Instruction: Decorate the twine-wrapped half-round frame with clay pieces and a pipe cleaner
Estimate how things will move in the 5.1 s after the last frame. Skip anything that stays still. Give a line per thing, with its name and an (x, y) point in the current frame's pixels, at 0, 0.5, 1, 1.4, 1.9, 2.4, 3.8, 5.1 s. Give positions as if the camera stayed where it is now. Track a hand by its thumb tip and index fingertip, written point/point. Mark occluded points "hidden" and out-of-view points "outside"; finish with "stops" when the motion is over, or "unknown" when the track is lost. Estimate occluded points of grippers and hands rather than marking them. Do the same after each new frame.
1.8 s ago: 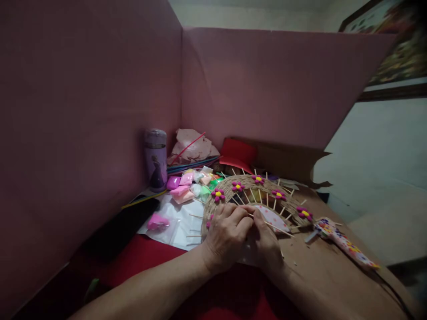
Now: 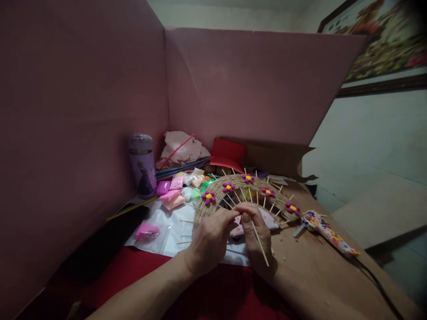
wooden skewer: (260, 243) (256, 245) (261, 250) (259, 249) (259, 243) (258, 247) (258, 252) (261, 251)
left hand: (234, 223)/(243, 218) (236, 226)/(243, 221) (234, 226)/(239, 230) (237, 228)/(246, 214) (229, 219)/(235, 203) (217, 196)/(215, 200) unknown
right hand: (245, 216)/(237, 210) (243, 221)/(234, 212) (245, 223)/(234, 214) (244, 222)/(234, 212) (244, 220)/(234, 211) (242, 221)/(234, 213) (239, 225)/(231, 220) (240, 224)/(229, 219)

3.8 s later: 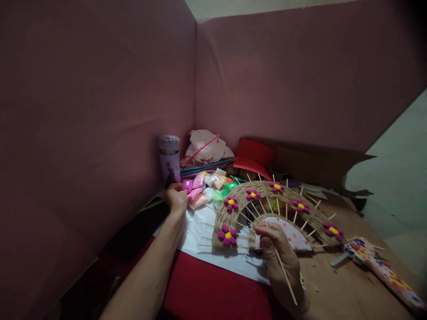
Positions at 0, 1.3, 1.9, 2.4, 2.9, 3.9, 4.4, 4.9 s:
wooden skewer: (286, 276) (289, 276) (300, 277) (281, 270) (274, 269) (324, 172) hidden hidden
right hand: (264, 240)/(255, 232) (266, 240)/(253, 231) (279, 247)/(256, 226) (262, 245)/(255, 238) (259, 240)/(250, 247) (321, 180)/(319, 183) (310, 187)/(311, 188) (324, 183)/(328, 188)

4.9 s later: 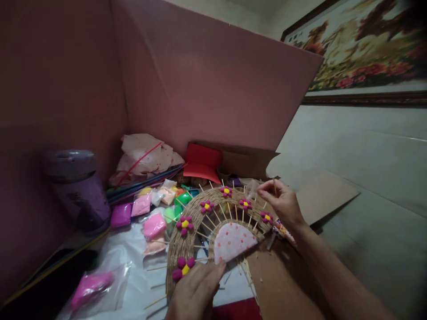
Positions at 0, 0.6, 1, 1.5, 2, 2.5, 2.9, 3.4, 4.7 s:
wooden skewer: hidden (247, 282) (241, 291) (232, 303) (236, 282) (250, 311) (247, 303) (243, 307) hidden
magenta clay lump: hidden hidden hidden hidden (229, 301) (230, 291) (226, 282) (226, 285) (228, 291)
small clear plastic bag: (252, 189) (223, 263) (222, 271) (221, 272) (231, 277) (233, 283) (228, 278) (227, 283) (224, 290)
left hand: (212, 286)/(226, 266) (214, 275)/(221, 279) (205, 271)/(213, 275) (209, 281)/(218, 284) (216, 306)/(232, 287) (224, 297)/(234, 292) (223, 295)/(233, 289) (227, 295)/(227, 304) (232, 290)/(225, 281)
right hand: (258, 188)/(261, 191) (233, 262)/(229, 262) unknown

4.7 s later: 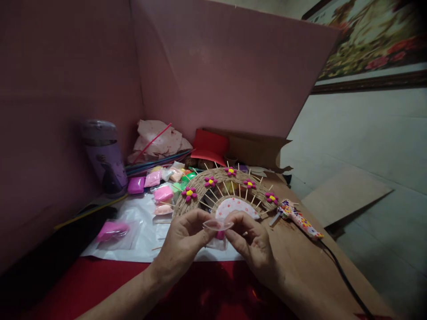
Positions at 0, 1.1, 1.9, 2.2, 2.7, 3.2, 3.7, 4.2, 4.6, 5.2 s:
wooden skewer: hidden (239, 240) (239, 238) (235, 241) (240, 240) (244, 242) (242, 238) (238, 254) (234, 258) (225, 272)
magenta clay lump: (220, 235) (224, 258) (228, 265) (221, 256) (220, 241) (220, 244) (220, 243) (220, 253) (217, 248) (218, 246)
small clear plastic bag: (218, 234) (219, 261) (226, 267) (219, 258) (220, 244) (221, 246) (220, 245) (218, 258) (218, 244) (213, 239)
left hand: (222, 229)/(218, 227) (220, 245)/(213, 239) (219, 247)/(221, 248) (203, 217)/(205, 219) (214, 229)/(214, 238) (213, 227)/(216, 238) (217, 233)/(220, 234) (214, 233)/(213, 244) (213, 229)/(218, 231) (210, 224)/(210, 234)
right hand: (225, 230)/(227, 233) (220, 243)/(224, 247) (224, 247)/(227, 249) (219, 240)/(225, 244) (220, 231)/(227, 238) (222, 234)/(228, 240) (221, 231)/(228, 237) (221, 244)/(226, 251) (224, 240)/(224, 247) (223, 240)/(224, 250)

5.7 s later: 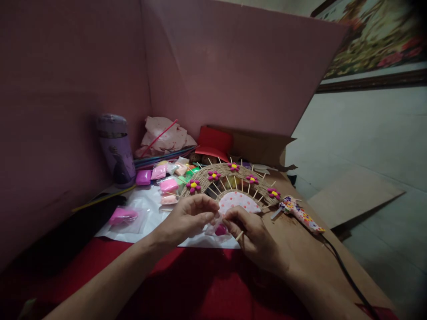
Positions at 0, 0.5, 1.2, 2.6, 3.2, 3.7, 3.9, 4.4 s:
wooden skewer: (240, 236) (247, 240) (245, 225) hidden hidden hidden (253, 209) (254, 213)
magenta clay lump: (221, 229) (225, 239) (226, 226) (227, 224) (225, 228) (227, 225) (229, 222) (229, 225)
small clear plastic bag: (218, 227) (221, 240) (226, 228) (228, 224) (223, 224) (225, 223) stops
left hand: (223, 215)/(218, 212) (223, 232)/(216, 225) (223, 230)/(220, 225) (225, 215)/(215, 220) (219, 212)/(214, 209) (220, 211)/(216, 212) (219, 215)/(219, 214) (216, 216)/(221, 219)
right hand: (227, 221)/(225, 226) (228, 226)/(228, 232) (229, 215)/(227, 222) (233, 214)/(229, 221) (226, 216)/(225, 225) (227, 215)/(230, 227) (228, 208)/(236, 220) (229, 210)/(233, 222)

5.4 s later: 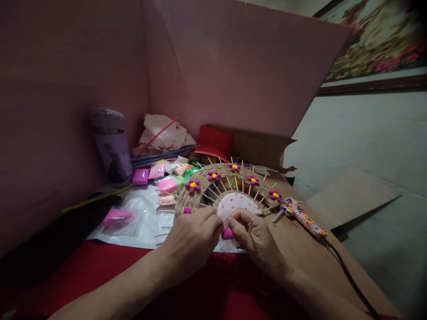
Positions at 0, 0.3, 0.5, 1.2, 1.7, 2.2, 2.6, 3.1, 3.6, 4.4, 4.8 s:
wooden skewer: (250, 226) (248, 229) (246, 231) (242, 250) (237, 258) (263, 230) (261, 225) (254, 222) (249, 219) (254, 219) (258, 219)
magenta clay lump: (228, 233) (229, 231) (226, 233) (223, 241) (220, 247) (231, 231) (231, 231) (226, 230) (232, 224) (236, 238) (239, 236)
small clear plastic bag: (228, 230) (228, 228) (225, 230) (223, 245) (220, 249) (229, 230) (229, 230) (225, 227) (229, 222) (232, 232) (233, 228)
left hand: (218, 224)/(216, 234) (219, 221)/(220, 226) (219, 224)/(218, 230) (218, 223)/(219, 231) (214, 227)/(219, 231) (219, 224)/(223, 222) (214, 221)/(222, 220) (213, 218)/(220, 220) (218, 221)/(225, 222) (217, 222)/(222, 230) (212, 225)/(214, 235)
right hand: (227, 218)/(231, 233) (227, 216)/(231, 232) (226, 220)/(231, 236) (224, 226)/(230, 242) (225, 237)/(224, 249) (233, 217)/(237, 232) (232, 216)/(238, 230) (227, 218)/(234, 230) (224, 224)/(228, 225) (227, 225)/(228, 234) (230, 221)/(233, 233)

